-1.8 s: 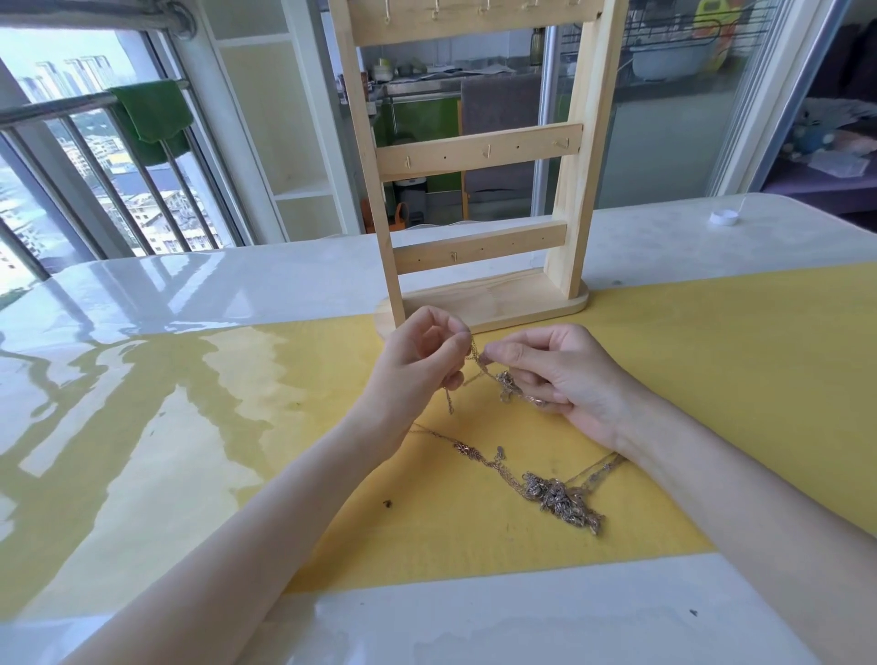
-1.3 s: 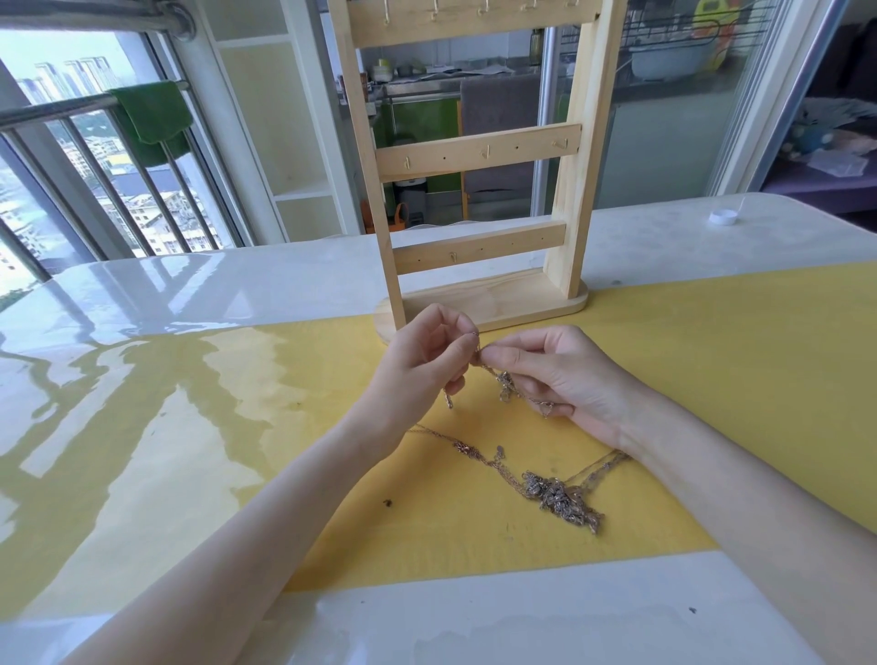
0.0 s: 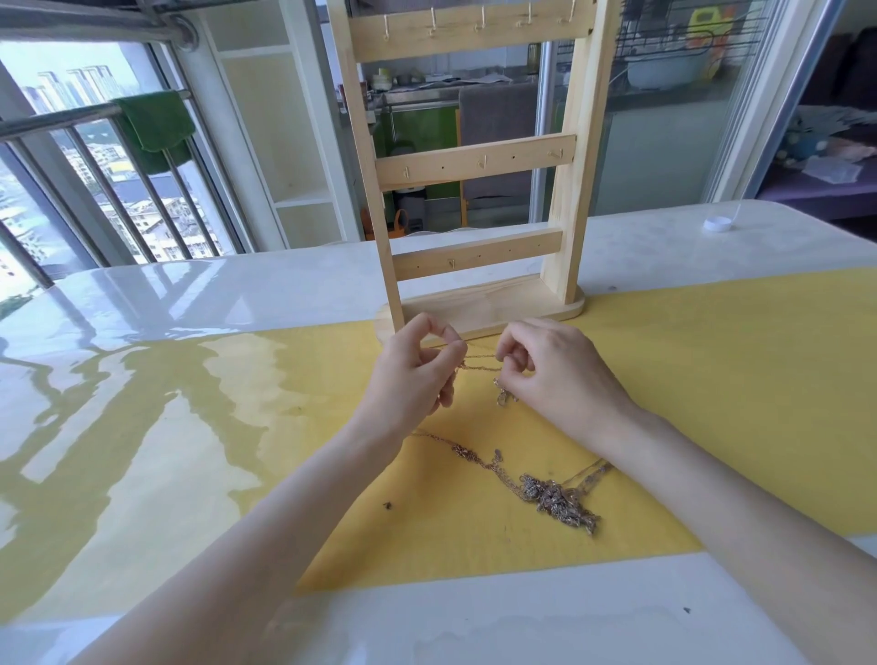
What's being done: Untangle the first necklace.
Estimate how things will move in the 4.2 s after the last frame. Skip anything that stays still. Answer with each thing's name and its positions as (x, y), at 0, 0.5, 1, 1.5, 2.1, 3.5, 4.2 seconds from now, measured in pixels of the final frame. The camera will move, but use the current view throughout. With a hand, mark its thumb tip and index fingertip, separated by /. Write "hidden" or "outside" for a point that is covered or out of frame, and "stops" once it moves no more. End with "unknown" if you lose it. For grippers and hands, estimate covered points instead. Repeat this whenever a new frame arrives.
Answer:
left hand: (458, 342)/(457, 353) (464, 337)/(459, 345) (481, 341)/(477, 348) (460, 337)/(457, 341) (438, 312)/(436, 324) (475, 344)/(480, 350) (480, 347)/(475, 344)
right hand: (505, 359)/(497, 357) (495, 330)/(497, 326) (495, 329)/(493, 330) (520, 312)/(520, 316) (510, 333)/(507, 348) (480, 349)/(477, 348) (476, 353)/(479, 350)

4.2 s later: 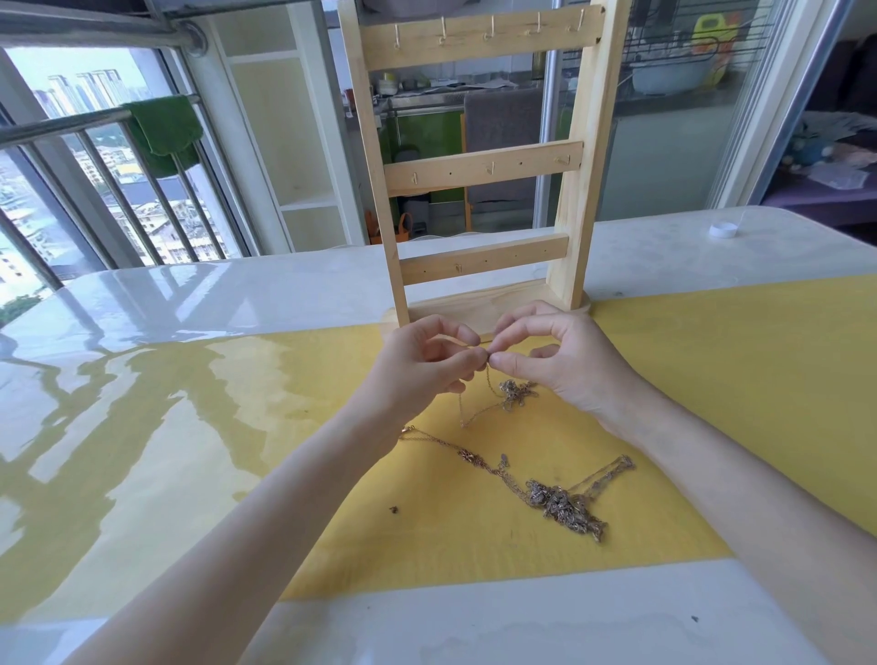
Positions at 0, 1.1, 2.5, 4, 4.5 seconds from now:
left hand: (486, 352)/(482, 349) (495, 359)/(496, 366) (486, 355)/(488, 372) (480, 338)/(465, 333) (478, 346)/(461, 343)
right hand: (482, 358)/(486, 355) (490, 363)/(501, 370) (485, 364)/(496, 369) (483, 356)/(489, 356) (483, 354)/(488, 356)

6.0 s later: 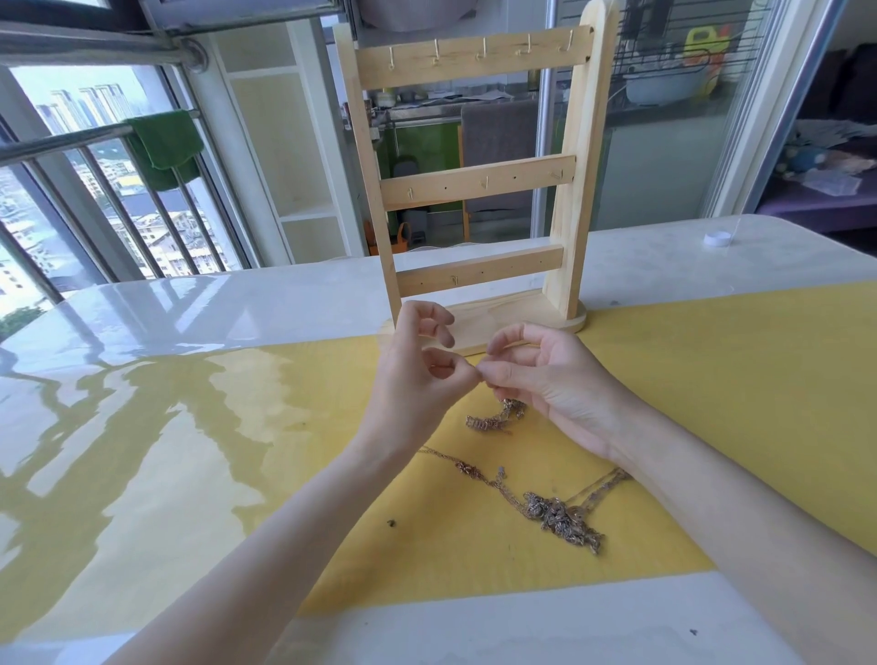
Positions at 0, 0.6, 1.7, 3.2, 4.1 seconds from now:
thin tangled chain necklace: (500, 417) (499, 422) (504, 395) (504, 407) (502, 407)
left hand: (464, 365)/(455, 327) (492, 419)/(495, 418) (489, 370)/(491, 375) (491, 383)/(488, 358) (488, 365)/(473, 348)
right hand: (476, 374)/(486, 354) (503, 420)/(496, 420) (487, 382)/(496, 378) (490, 388)/(493, 388) (481, 378)/(491, 380)

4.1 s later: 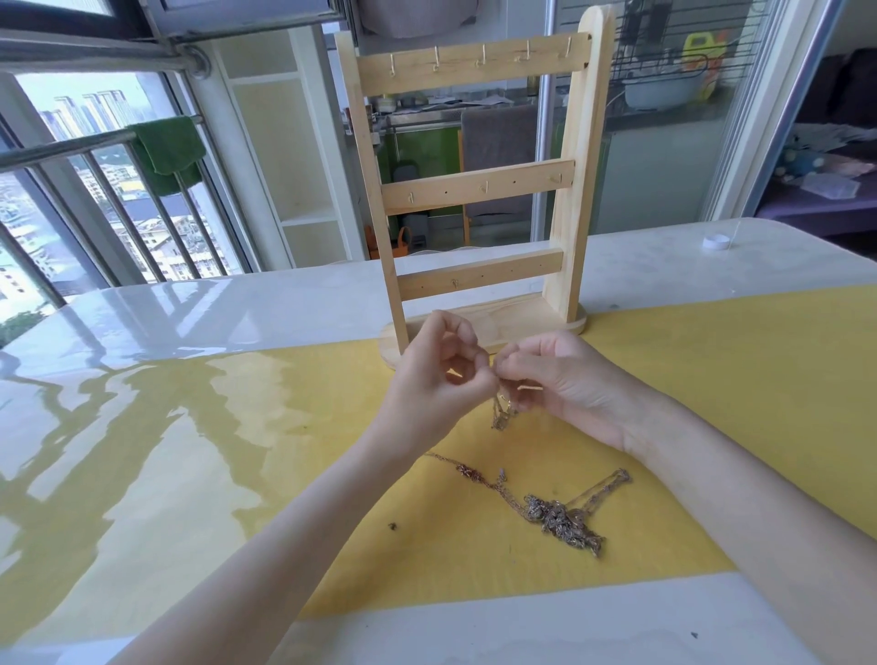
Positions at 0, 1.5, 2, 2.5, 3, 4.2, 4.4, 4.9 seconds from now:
left hand: (488, 367)/(473, 350) (499, 384)/(477, 349) (495, 393)/(505, 392) (487, 385)/(490, 396) (470, 350)/(475, 364) (494, 373)/(488, 368) (487, 363)/(471, 346) (494, 383)/(475, 351)
right hand: (481, 380)/(491, 381) (492, 385)/(503, 349) (494, 396)/(491, 369) (492, 383)/(501, 353) (497, 374)/(483, 364) (492, 361)/(499, 375) (488, 360)/(496, 372) (486, 375)/(498, 389)

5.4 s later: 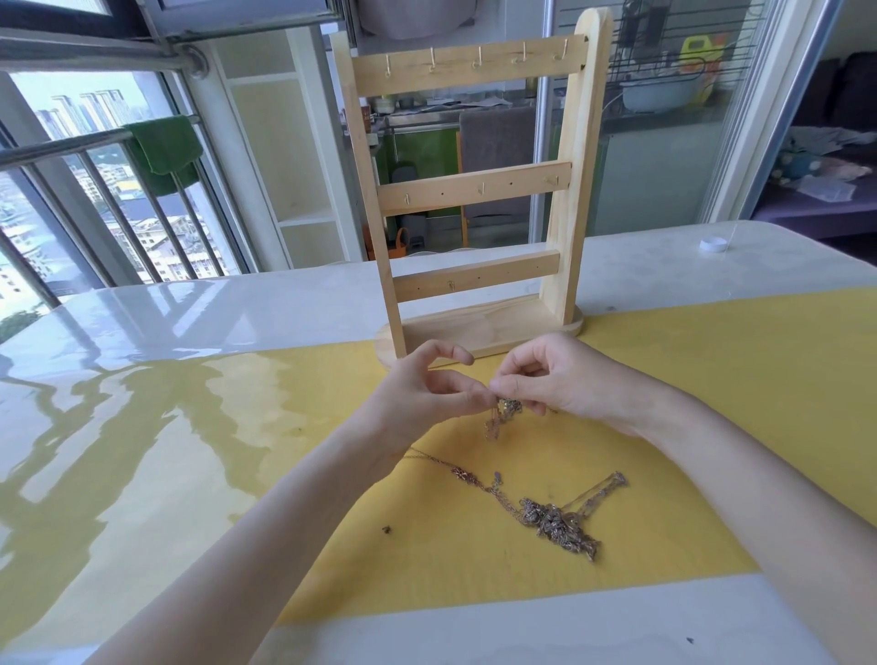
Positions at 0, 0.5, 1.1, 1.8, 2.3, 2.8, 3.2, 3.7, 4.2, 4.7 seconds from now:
left hand: (497, 398)/(476, 363) (489, 403)/(480, 376) (490, 399)/(495, 406) (488, 393)/(480, 375) (478, 391)/(482, 394) (481, 374)/(476, 377) (496, 390)/(488, 371) (488, 398)/(491, 392) (473, 363)/(470, 352) (481, 372)/(461, 351)
right hand: (481, 384)/(487, 401) (488, 415)/(499, 421) (494, 387)/(504, 374) (493, 393)/(503, 358) (484, 377)/(497, 347) (477, 387)/(475, 341) (488, 395)/(484, 352) (483, 388)/(476, 348) (473, 365)/(480, 359) (478, 381)/(485, 348)

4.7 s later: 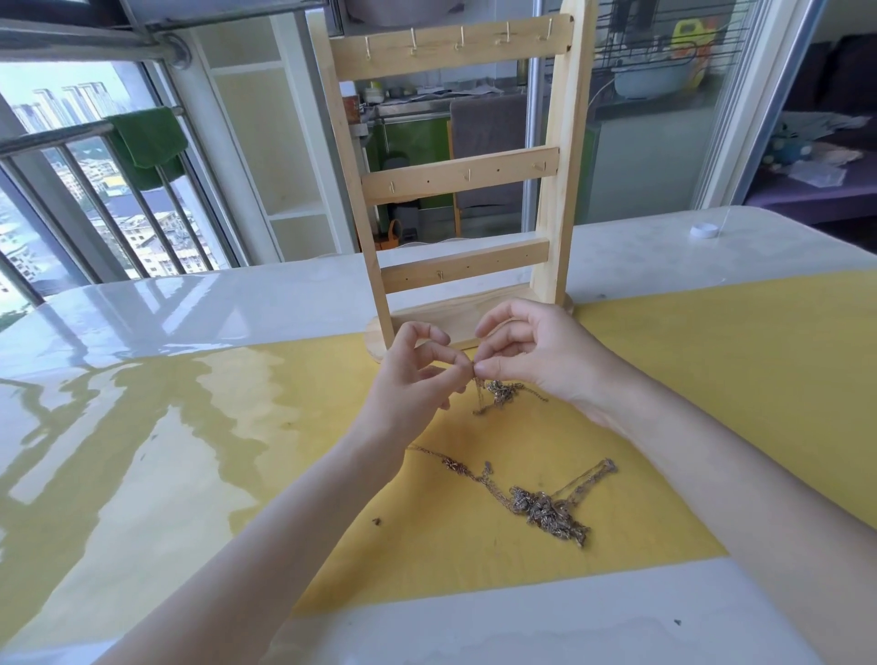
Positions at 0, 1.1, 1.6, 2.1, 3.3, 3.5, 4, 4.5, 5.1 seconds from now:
left hand: (471, 361)/(451, 341) (459, 356)/(439, 337) (472, 374)/(453, 353) (462, 381)/(469, 386) (469, 366)/(467, 377) (473, 369)/(472, 380) (466, 359)/(471, 381) (473, 370)/(478, 381) (458, 355)/(455, 364)
right hand: (468, 371)/(474, 337) (460, 375)/(459, 334) (474, 378)/(478, 343) (466, 375)/(486, 338) (467, 375)/(472, 376) (471, 374)/(477, 378) (470, 364)/(494, 364) (465, 362)/(474, 343) (469, 351)/(468, 344)

